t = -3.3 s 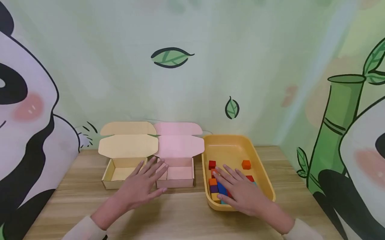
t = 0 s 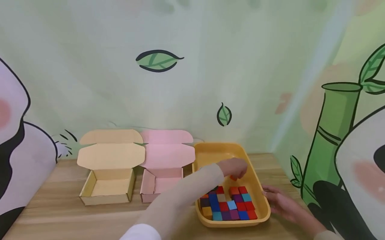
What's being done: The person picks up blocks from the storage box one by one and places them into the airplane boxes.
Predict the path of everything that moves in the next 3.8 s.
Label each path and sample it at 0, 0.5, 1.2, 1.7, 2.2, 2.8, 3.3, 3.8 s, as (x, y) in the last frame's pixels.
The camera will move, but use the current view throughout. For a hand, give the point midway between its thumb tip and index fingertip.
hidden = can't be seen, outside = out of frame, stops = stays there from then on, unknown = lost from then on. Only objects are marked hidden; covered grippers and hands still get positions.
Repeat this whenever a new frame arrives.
orange block: (234, 177) (216, 164) (144, 161) (112, 176) (116, 187) (104, 187) (115, 186) (115, 185)
left hand: (232, 172) (215, 163) (146, 161) (119, 174) (122, 182) (112, 185) (120, 183) (141, 165)

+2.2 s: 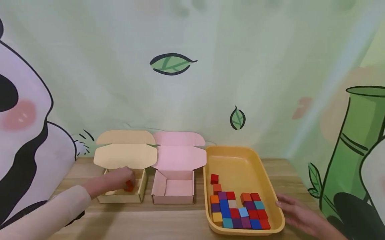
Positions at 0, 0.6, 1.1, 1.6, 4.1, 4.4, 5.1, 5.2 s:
orange block: (129, 186) (115, 190) (129, 186) (139, 187) stops
red block: (255, 197) (255, 197) (255, 197) (255, 197) hidden hidden (218, 153) (215, 153)
left hand: (134, 182) (125, 184) (132, 183) (152, 166) (240, 175) (236, 169) (216, 153) (213, 152)

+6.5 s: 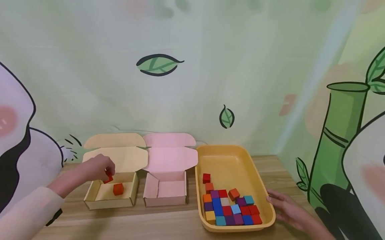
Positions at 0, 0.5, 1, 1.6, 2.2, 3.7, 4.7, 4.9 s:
red block: (108, 177) (114, 181) (119, 185) (118, 187) (121, 187) stops
red block: (206, 178) (206, 178) (206, 178) (206, 178) (206, 178) hidden (218, 165) (219, 162)

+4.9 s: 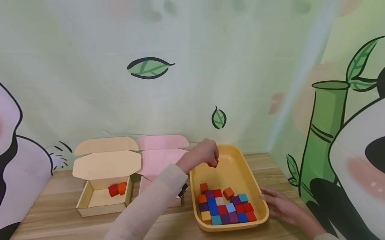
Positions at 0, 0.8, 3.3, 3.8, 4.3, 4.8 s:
red block: (213, 162) (165, 163) hidden hidden hidden (108, 190)
left hand: (212, 159) (167, 161) unknown

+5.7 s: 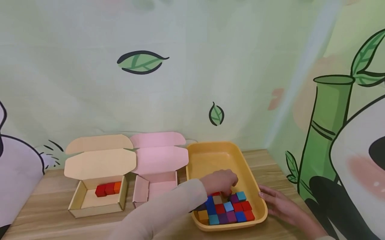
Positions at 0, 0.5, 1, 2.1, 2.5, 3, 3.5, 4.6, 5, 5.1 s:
orange block: (226, 193) (227, 192) (231, 182) (190, 154) (152, 152) (116, 168) (96, 184) (108, 193) (113, 190) (114, 189)
left hand: (225, 185) (224, 188) (226, 176) (189, 154) (154, 153) (121, 167) (102, 180) (116, 187) (122, 187) (122, 187)

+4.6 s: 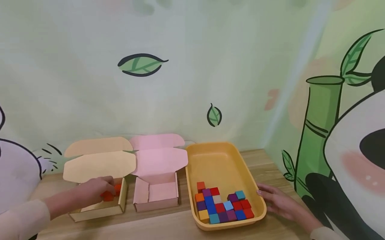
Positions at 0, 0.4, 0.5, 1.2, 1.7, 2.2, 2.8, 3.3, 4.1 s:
orange block: (108, 195) (113, 192) (113, 191) (117, 192) stops
orange block: (200, 186) (200, 186) (200, 186) (200, 186) (200, 186) (200, 186) (200, 186) (202, 185) (204, 175)
left hand: (116, 190) (122, 189) (122, 189) (124, 190) (124, 183) (168, 166) (205, 176) (203, 178) (202, 169)

